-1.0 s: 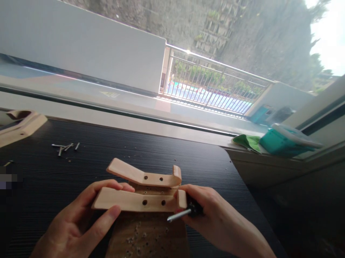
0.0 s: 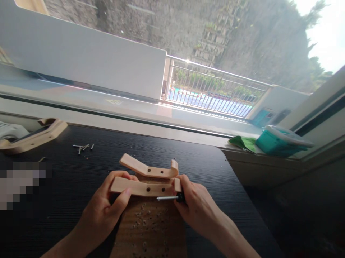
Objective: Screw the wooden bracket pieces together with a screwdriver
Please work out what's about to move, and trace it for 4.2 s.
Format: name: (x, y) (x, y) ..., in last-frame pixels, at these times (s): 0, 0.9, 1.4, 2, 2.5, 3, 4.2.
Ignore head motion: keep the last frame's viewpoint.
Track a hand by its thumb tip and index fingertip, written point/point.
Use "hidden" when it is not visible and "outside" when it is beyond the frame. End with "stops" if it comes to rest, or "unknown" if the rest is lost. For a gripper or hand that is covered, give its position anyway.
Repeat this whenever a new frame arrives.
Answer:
curved wooden bracket with two holes: (144, 188) (145, 188) (139, 200) (145, 186) (145, 187) stops
black-handled screwdriver: (177, 197) (182, 198) (187, 217) (187, 201) (189, 198) (185, 203) (186, 202)
left hand: (129, 186)/(130, 180) (129, 186)/(128, 179) (122, 192)/(123, 188) (128, 190)/(126, 175) (129, 186)/(130, 176) (128, 189)/(128, 180) (128, 184)/(130, 179)
right hand: (179, 197)/(176, 191) (175, 194)/(172, 182) (175, 208)/(175, 205) (177, 192)/(174, 181) (176, 192)/(174, 183) (176, 196)/(171, 185) (174, 196)/(172, 189)

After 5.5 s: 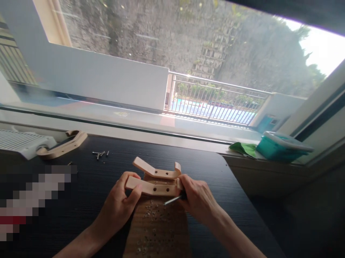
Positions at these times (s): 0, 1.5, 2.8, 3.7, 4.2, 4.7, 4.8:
curved wooden bracket with two holes: (151, 188) (151, 189) (172, 190) (171, 192) (171, 192) (158, 175) (157, 175)
black-handled screwdriver: (180, 196) (176, 199) (175, 199) (175, 199) (175, 198) (184, 177) (185, 175)
left hand: (140, 183)/(137, 182) (110, 155)/(108, 157) (172, 187)/(167, 197) (178, 188)/(168, 201) (173, 188)/(166, 199) (165, 169)/(165, 172) (162, 168)/(162, 172)
right hand: (181, 193)/(178, 188) (183, 195)/(180, 191) (180, 192)/(180, 190) (179, 192)/(179, 189) (180, 192)/(180, 188) (183, 181)/(184, 179) (183, 179)/(185, 178)

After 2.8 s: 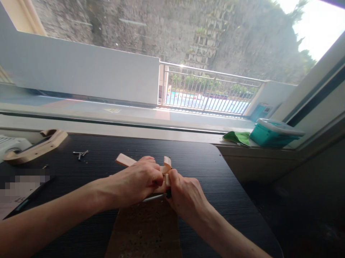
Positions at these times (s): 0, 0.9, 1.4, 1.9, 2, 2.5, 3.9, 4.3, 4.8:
curved wooden bracket with two holes: (161, 186) (160, 188) (160, 188) (144, 172) (143, 172) (140, 177) (138, 188) stops
black-handled screwdriver: (164, 195) (164, 195) (165, 194) (173, 171) (174, 170) (174, 175) (172, 194) stops
small metal screw: hidden hidden hidden (144, 168) (141, 169) (137, 170) hidden hidden hidden
left hand: (159, 184)/(153, 195) (164, 185)/(154, 199) (159, 185)/(152, 197) (146, 165)/(148, 168) (143, 164)/(145, 168) (134, 166)/(140, 168) (131, 176)/(135, 175) stops
right hand: (170, 187)/(169, 185) (169, 187)/(169, 184) (170, 187)/(169, 183) (172, 175)/(173, 174) (172, 174)/(174, 173) (170, 178)/(171, 179) (168, 192)/(169, 189) (167, 192)/(167, 186) (169, 192)/(166, 185)

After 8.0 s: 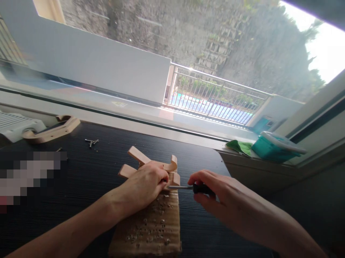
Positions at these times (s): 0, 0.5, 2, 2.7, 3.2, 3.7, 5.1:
curved wooden bracket with two holes: (169, 183) (166, 186) (166, 186) (150, 176) (149, 178) (147, 182) (152, 181)
black-handled screwdriver: (193, 188) (175, 180) (185, 180) (184, 177) (183, 177) (180, 183) (183, 185)
left hand: (167, 180)/(166, 191) (168, 181)/(170, 187) (164, 181)/(166, 189) (148, 161)/(149, 160) (146, 162)/(147, 161) (146, 166)/(148, 165) (157, 165)/(157, 166)
right hand: (198, 194)/(191, 190) (184, 181)/(185, 192) (179, 187)/(176, 174) (177, 180)/(181, 184) (174, 181)/(179, 183) (173, 186)/(177, 188) (177, 187)/(181, 189)

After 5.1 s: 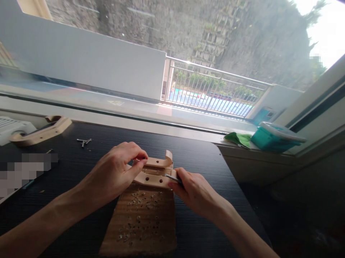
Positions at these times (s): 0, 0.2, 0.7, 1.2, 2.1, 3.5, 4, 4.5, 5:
curved wooden bracket with two holes: (144, 178) (148, 179) (143, 177) (138, 178) (136, 177) (150, 182) (156, 183) stops
black-handled screwdriver: (177, 181) (178, 179) (177, 179) (173, 179) (171, 176) (172, 180) (172, 180) (172, 180) (175, 175)
left hand: (148, 161)/(149, 162) (157, 163)/(159, 166) (134, 151)/(135, 152) (132, 156)/(134, 159) (128, 153)/(130, 154) (153, 174)/(155, 184) (158, 177)/(161, 184) (157, 179)/(156, 187) (155, 178)/(156, 187)
right hand: (171, 182)/(176, 185) (171, 182)/(178, 185) (171, 181)/(178, 185) (167, 180)/(174, 183) (163, 179)/(171, 182) (164, 182)/(169, 183) (163, 182)/(167, 182) (165, 187)/(166, 179) (182, 173)/(174, 176)

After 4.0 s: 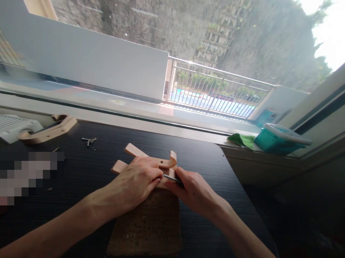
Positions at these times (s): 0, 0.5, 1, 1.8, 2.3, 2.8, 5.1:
black-handled screwdriver: (177, 181) (177, 181) (181, 176) (170, 173) (166, 176) (165, 173) hidden
left hand: (163, 178)/(165, 185) (162, 179)/(161, 188) (160, 179)/(161, 188) (159, 179)/(162, 187) (158, 179)/(158, 187) (157, 179)/(156, 190) (159, 177)/(156, 188)
right hand: (168, 183)/(171, 182) (170, 188)/(171, 180) (188, 175)/(180, 177) (178, 174)/(174, 181) (175, 175)/(176, 186) (173, 175)/(172, 181) unknown

